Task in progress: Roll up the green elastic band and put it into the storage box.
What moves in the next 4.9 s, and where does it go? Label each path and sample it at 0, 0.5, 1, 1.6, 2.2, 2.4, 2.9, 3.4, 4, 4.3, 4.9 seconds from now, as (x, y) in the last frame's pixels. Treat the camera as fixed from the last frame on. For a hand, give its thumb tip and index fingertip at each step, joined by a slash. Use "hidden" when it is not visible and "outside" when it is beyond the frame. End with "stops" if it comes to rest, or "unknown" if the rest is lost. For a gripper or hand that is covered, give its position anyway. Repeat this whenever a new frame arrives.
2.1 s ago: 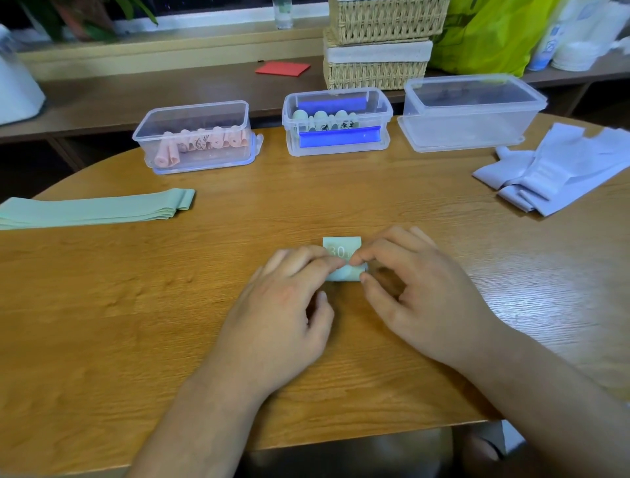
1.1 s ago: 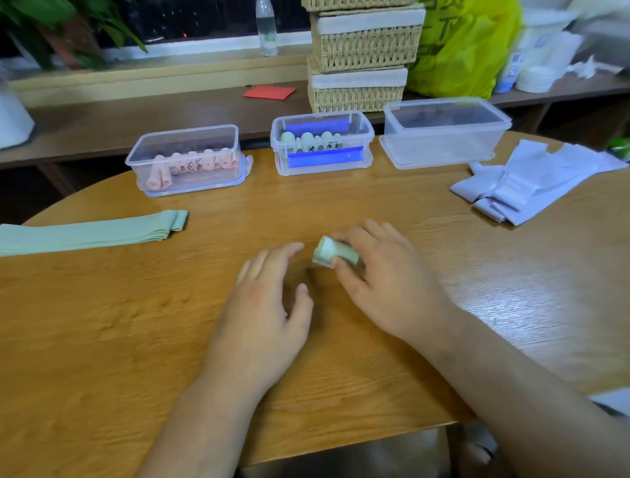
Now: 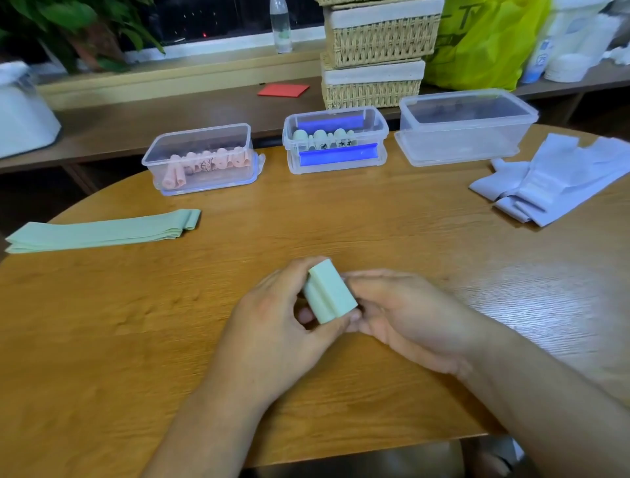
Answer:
green elastic band: (330, 292) (337, 285) (335, 275) (335, 266) (370, 83) (361, 95) (356, 129) (353, 130) (361, 129) stops
green elastic band: (104, 230) (104, 230) (104, 230) (104, 230) (104, 230) (104, 230) (104, 230) (104, 230) (104, 230) (82, 228) (86, 227)
left hand: (355, 319)/(330, 262) (340, 315)/(330, 256) (311, 275)/(317, 256) (321, 266)/(318, 248) (314, 195)/(315, 187) (302, 208)/(302, 196) (304, 206)/(301, 195) (303, 204)/(300, 190) (257, 213)/(256, 205) (178, 233)/(160, 222) (161, 205)/(164, 214)
right hand: (337, 287)/(307, 293) (321, 302)/(318, 293) (334, 287)/(333, 266) (342, 275)/(339, 252) (373, 86)/(389, 76) (364, 95)/(375, 86) (367, 115)/(363, 113) (363, 120)/(362, 124) (305, 137)/(297, 144) (273, 218)/(263, 216) (287, 223)/(274, 224)

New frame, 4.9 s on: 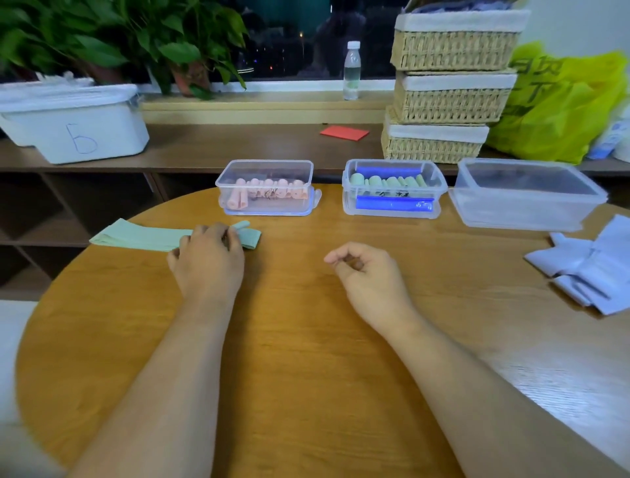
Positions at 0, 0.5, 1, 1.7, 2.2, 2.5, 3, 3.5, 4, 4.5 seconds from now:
green elastic band: (165, 237) (280, 276) (378, 291) (358, 289) (388, 291) (391, 292) (393, 307) (390, 306) (391, 307) (393, 311)
left hand: (229, 227)/(227, 233) (367, 287)/(352, 283) (320, 285)/(313, 292) (338, 301)/(329, 311) (345, 306)/(348, 284) (358, 320)/(357, 299) (362, 328)/(361, 313) (368, 334)/(377, 331) (365, 356)/(383, 351) (383, 380)/(386, 379)
right hand: (338, 262)/(327, 263) (368, 284)/(365, 275) (455, 279)/(449, 258) (415, 306)/(417, 279) (387, 329)/(385, 326) (382, 364)/(379, 337) (394, 406)/(384, 342) (392, 399)/(382, 328) (399, 385)/(389, 363) (399, 385)/(405, 382)

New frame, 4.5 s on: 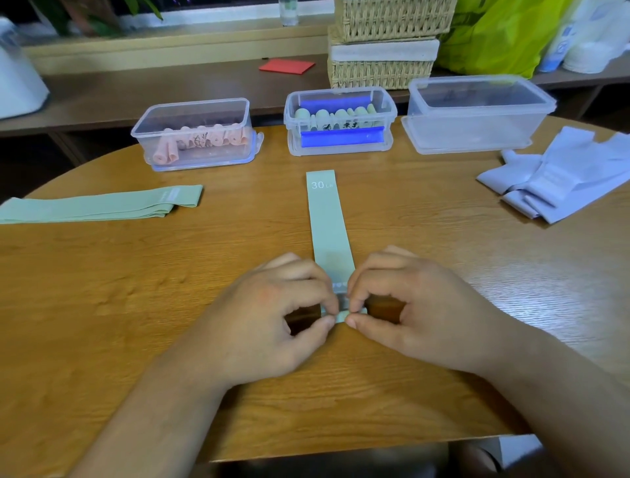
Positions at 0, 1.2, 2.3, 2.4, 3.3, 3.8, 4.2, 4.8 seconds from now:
green elastic band: (332, 242) (332, 238) (331, 230) (330, 229) (328, 219) (332, 234) (335, 250) (336, 245)
left hand: (334, 318)/(336, 316) (335, 303)/(336, 300) (332, 292)/(333, 272) (332, 288)/(331, 262) (322, 271)/(328, 230) (304, 273)/(310, 217) (292, 285)/(327, 260) (312, 285)/(339, 271)
right hand: (351, 320)/(356, 316) (353, 293)/(343, 295) (372, 289)/(346, 273) (368, 283)/(343, 264) (354, 259)/(343, 239) (354, 267)/(346, 253) (361, 296)/(353, 280) (360, 278)/(346, 247)

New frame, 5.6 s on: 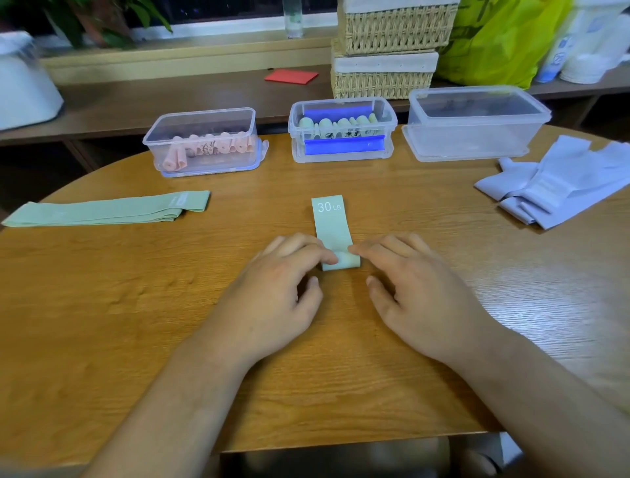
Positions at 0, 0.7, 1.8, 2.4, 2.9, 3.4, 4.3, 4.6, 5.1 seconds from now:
green elastic band: (336, 239) (332, 229) (342, 261) (339, 249) (337, 243) (334, 233) (337, 243) (330, 257) (337, 256)
left hand: (314, 277)/(335, 259) (308, 270)/(311, 221) (310, 279)/(339, 265) (309, 271)/(331, 243) (312, 275)/(333, 234) (308, 267)/(304, 213) (351, 286)/(333, 206) (347, 283)/(339, 227) (346, 289)/(333, 224)
right hand: (371, 277)/(352, 246) (345, 253)/(339, 230) (354, 281)/(346, 254) (366, 285)/(343, 259) (365, 282)/(344, 238) (342, 258)/(333, 222) (355, 245)/(329, 240) (350, 248)/(324, 249) (336, 261)/(325, 256)

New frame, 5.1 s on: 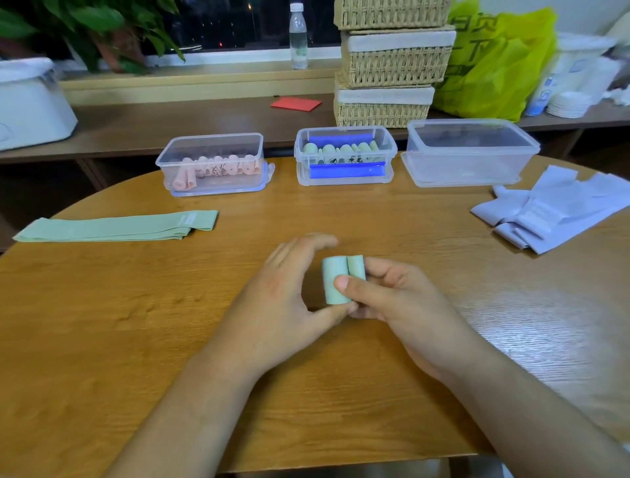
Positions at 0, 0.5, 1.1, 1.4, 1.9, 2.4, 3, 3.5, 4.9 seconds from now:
green elastic band: (343, 277) (348, 272) (333, 120) (317, 138) (307, 153) (306, 160) hidden hidden hidden
green elastic band: (120, 226) (120, 226) (120, 226) (120, 226) (120, 226) (120, 226) (120, 226) (150, 223) (304, 244)
left hand: (351, 309)/(339, 246) (352, 308)/(341, 244) (279, 241)/(269, 202) (278, 243)/(268, 204) (278, 241)/(267, 199) (280, 245)/(270, 206) (250, 248)/(242, 216) (225, 241)/(223, 237) (290, 287)/(310, 273)
right hand: (342, 281)/(332, 277) (350, 274)/(348, 261) (332, 121)/(340, 125) (316, 131)/(324, 130) (314, 157)/(318, 155) (318, 163)/(328, 162) (251, 185)/(248, 187) (223, 231)/(220, 210) (333, 318)/(334, 311)

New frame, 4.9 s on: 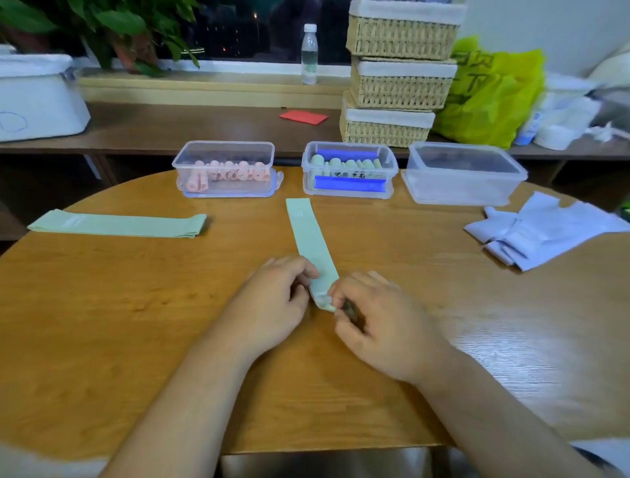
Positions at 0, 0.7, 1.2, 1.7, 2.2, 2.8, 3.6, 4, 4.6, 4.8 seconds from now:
green elastic band: (313, 248) (335, 265) (336, 271) (335, 264) (336, 265) (337, 268) (336, 266) stops
left hand: (299, 288)/(319, 276) (306, 301)/(324, 281) (310, 301)/(325, 271) (317, 315)/(341, 309) (339, 328)/(343, 322) (340, 342)/(344, 337) (341, 328)/(344, 324) (332, 318)/(339, 314) (309, 300)/(329, 274) (319, 303)/(331, 288)
right hand: (340, 317)/(341, 311) (355, 327)/(348, 327) (349, 346)/(339, 320) (352, 329)/(343, 312) (350, 327)/(354, 323) (358, 341)/(353, 334) (355, 320)/(347, 321) (355, 328)/(349, 319) (358, 315)/(346, 299) (358, 310)/(344, 297)

